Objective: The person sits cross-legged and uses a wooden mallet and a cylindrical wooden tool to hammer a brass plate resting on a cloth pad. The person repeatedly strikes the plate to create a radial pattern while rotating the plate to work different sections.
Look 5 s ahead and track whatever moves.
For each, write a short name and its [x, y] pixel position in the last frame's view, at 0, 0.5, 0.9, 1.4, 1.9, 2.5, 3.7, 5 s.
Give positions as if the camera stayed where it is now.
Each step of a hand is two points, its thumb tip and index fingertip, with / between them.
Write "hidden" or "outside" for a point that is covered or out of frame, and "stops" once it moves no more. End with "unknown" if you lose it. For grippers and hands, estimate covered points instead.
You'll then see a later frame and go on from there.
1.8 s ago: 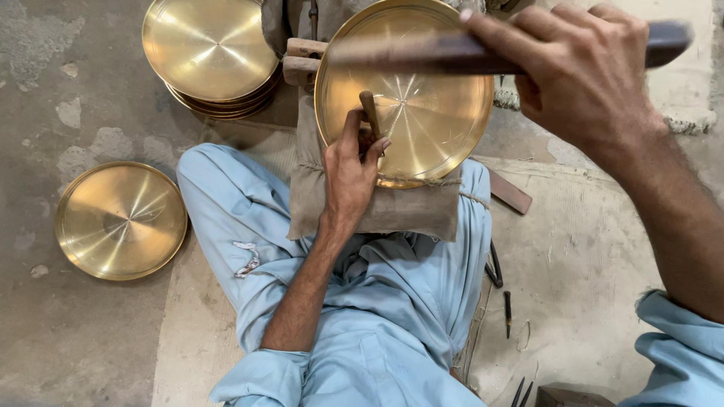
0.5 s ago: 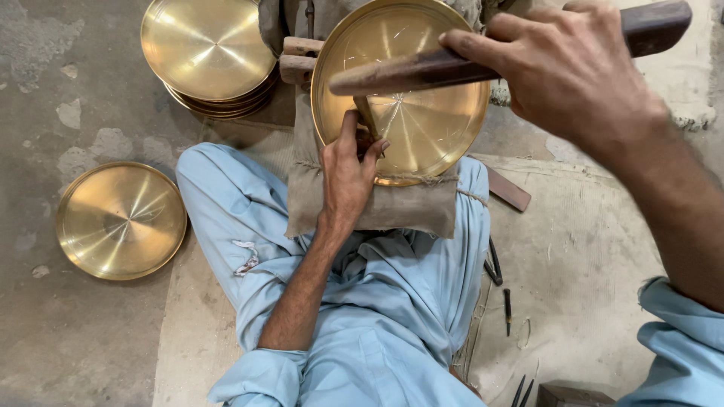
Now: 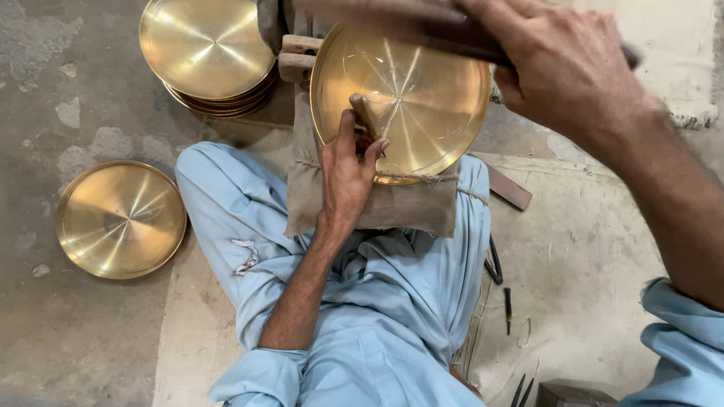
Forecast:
long wooden mallet stick: [469, 28] [463, 37] [490, 59] [448, 28] [474, 47] [467, 47] [545, 163] [472, 10]
wooden-handled engraving chisel: [365, 118] [364, 119] [362, 124] [363, 123] [363, 124] [364, 128] [346, 66] [377, 64]
left hand: [384, 139]/[360, 112] [385, 142]/[361, 119] [387, 143]/[362, 121] [386, 144]/[361, 119] [386, 145]/[361, 121] [390, 147]/[358, 119] [365, 91]/[324, 46] [397, 87]/[373, 49]
right hand: [501, 56]/outside [472, 49]/outside [489, 51]/[453, 32] [468, 54]/[445, 12] [491, 44]/[445, 16] [503, 51]/[456, 17] [481, 193]/[501, 174] [529, 50]/outside

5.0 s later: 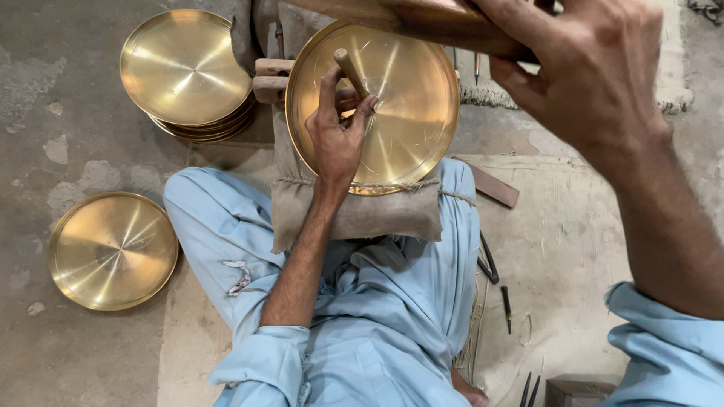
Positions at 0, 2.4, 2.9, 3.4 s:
long wooden mallet stick: [436, 20] [468, 22] [458, 17] hidden
right hand: [496, 54]/[489, 2] [482, 38]/[465, 28] [470, 36]/[472, 30] unknown

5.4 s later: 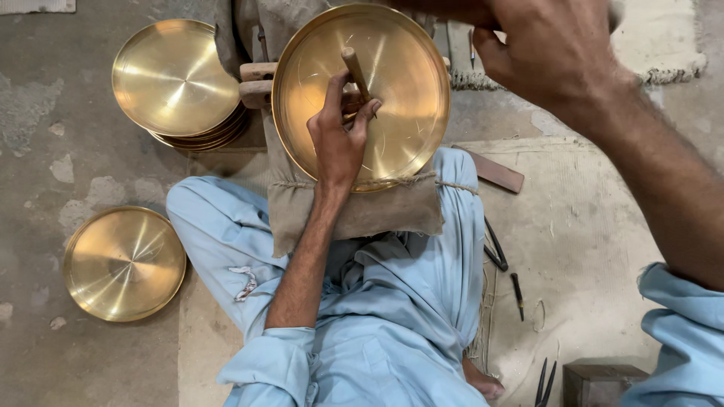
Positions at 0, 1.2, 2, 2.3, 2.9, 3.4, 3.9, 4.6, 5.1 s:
long wooden mallet stick: hidden [502, 12] [477, 26] [482, 27] [486, 30] [490, 47] [522, 30] [487, 58] [483, 60]
wooden-handled engraving chisel: [358, 77] [371, 78] [379, 80] [379, 81] [384, 83] [390, 85] [390, 87] [391, 94] [395, 98]
left hand: [377, 101]/[356, 73] [384, 105]/[366, 71] [388, 111]/[373, 72] [388, 112]/[374, 72] [391, 114]/[379, 74] [393, 118]/[383, 77] [391, 121]/[384, 79] [392, 126]/[388, 84] [393, 131]/[392, 89]

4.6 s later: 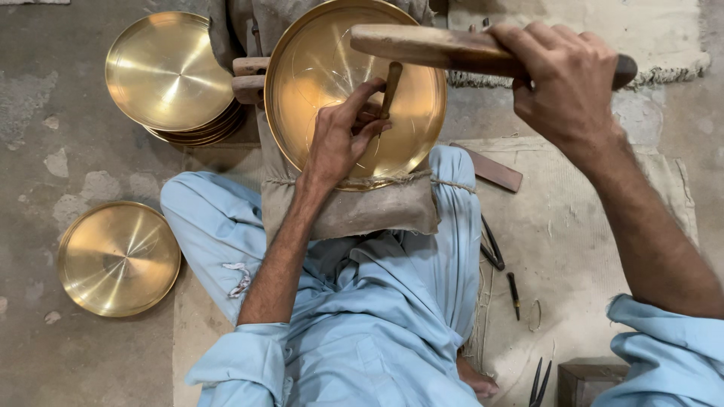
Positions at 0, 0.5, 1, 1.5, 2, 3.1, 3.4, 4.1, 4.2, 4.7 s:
long wooden mallet stick: [486, 54] [483, 56] [533, 41] [509, 42] [486, 83] [537, 74] [486, 106] [550, 89] [503, 117] [561, 86]
wooden-handled engraving chisel: [389, 90] [393, 95] [398, 100] [395, 103] [397, 105] [409, 118] [412, 117] [412, 127] stops
left hand: [390, 123]/[386, 81] [390, 128]/[389, 85] [388, 133]/[391, 90] [387, 134]/[390, 92] [388, 135]/[394, 95] [391, 147]/[407, 105] [391, 149]/[409, 109] [385, 152]/[412, 117] stops
right hand: [521, 66]/[504, 33] [516, 79]/[512, 32] [525, 76]/[525, 38] [547, 84]/[542, 45] [521, 99]/[509, 62] [523, 116]/[533, 84] [515, 127]/[517, 104] [514, 134]/[529, 109] [515, 142]/[525, 109] [515, 144]/[524, 117]

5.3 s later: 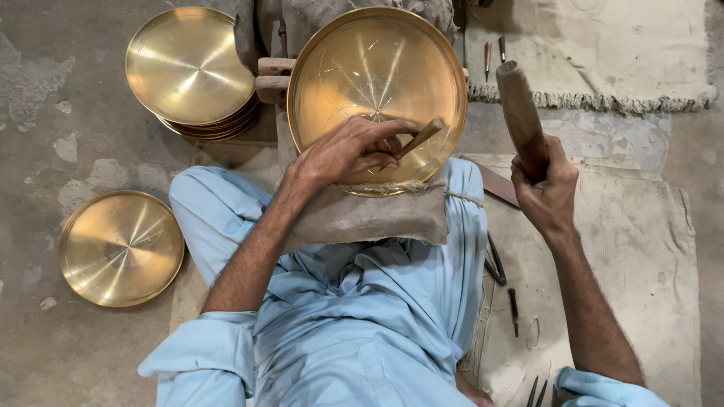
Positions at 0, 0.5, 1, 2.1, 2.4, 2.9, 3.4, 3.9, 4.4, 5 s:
long wooden mallet stick: [524, 124] [572, 126] [549, 143] [542, 213] [549, 224] [545, 215] [512, 151] [522, 127] [524, 98] [522, 79]
wooden-handled engraving chisel: [419, 138] [423, 147] [421, 152] [287, 147] [293, 131] [275, 44] [351, 57] [398, 60] [414, 67] [413, 70]
left hand: [393, 165]/[420, 128] [390, 165]/[419, 136] [389, 166]/[419, 140] [301, 147]/[289, 159] [305, 128]/[297, 144] [291, 57]/[290, 50] [367, 91]/[351, 39] [392, 93]/[398, 39] [397, 93]/[418, 56] [395, 98]/[415, 59]
right hand: [520, 164]/[530, 140] [520, 170]/[530, 147] [515, 174]/[528, 159] [460, 226]/[475, 222] [465, 227]/[481, 222] [464, 224]/[479, 218] [488, 204]/[496, 188] [483, 194]/[506, 170] [501, 165]/[525, 131] [546, 126]/[554, 72]

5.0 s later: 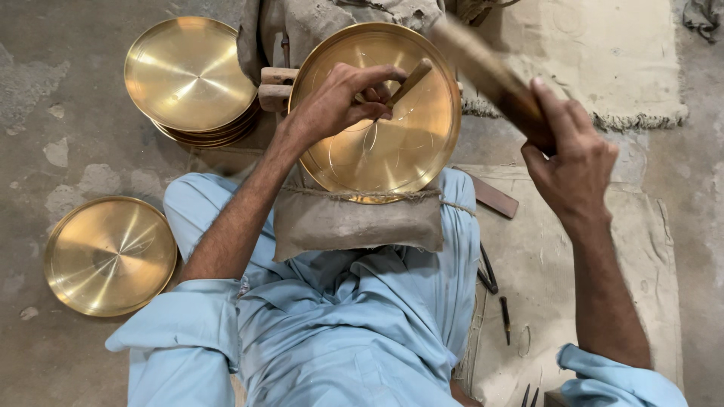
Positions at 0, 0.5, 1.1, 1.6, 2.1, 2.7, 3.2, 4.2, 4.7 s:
long wooden mallet stick: [511, 95] [507, 92] [545, 70] [537, 74] [511, 81] [547, 65] [515, 66] [515, 62] [510, 81]
wooden-handled engraving chisel: [408, 84] [411, 87] [412, 87] [409, 89] [408, 88] [406, 87] [400, 88] [395, 89] [395, 92]
left hand: [390, 110]/[410, 73] [393, 112]/[412, 78] [392, 117]/[410, 79] [391, 115]/[409, 77] [393, 114]/[410, 76] [390, 113]/[406, 75] [389, 116]/[400, 74] [386, 120]/[393, 79] [387, 122]/[394, 81]
right hand: [533, 139]/[541, 88] [530, 137]/[538, 86] [531, 131]/[549, 82] [535, 125]/[550, 77] [535, 121]/[542, 74] [536, 121]/[552, 74] [535, 109]/[541, 58] [534, 102]/[541, 55] [533, 105]/[527, 63]

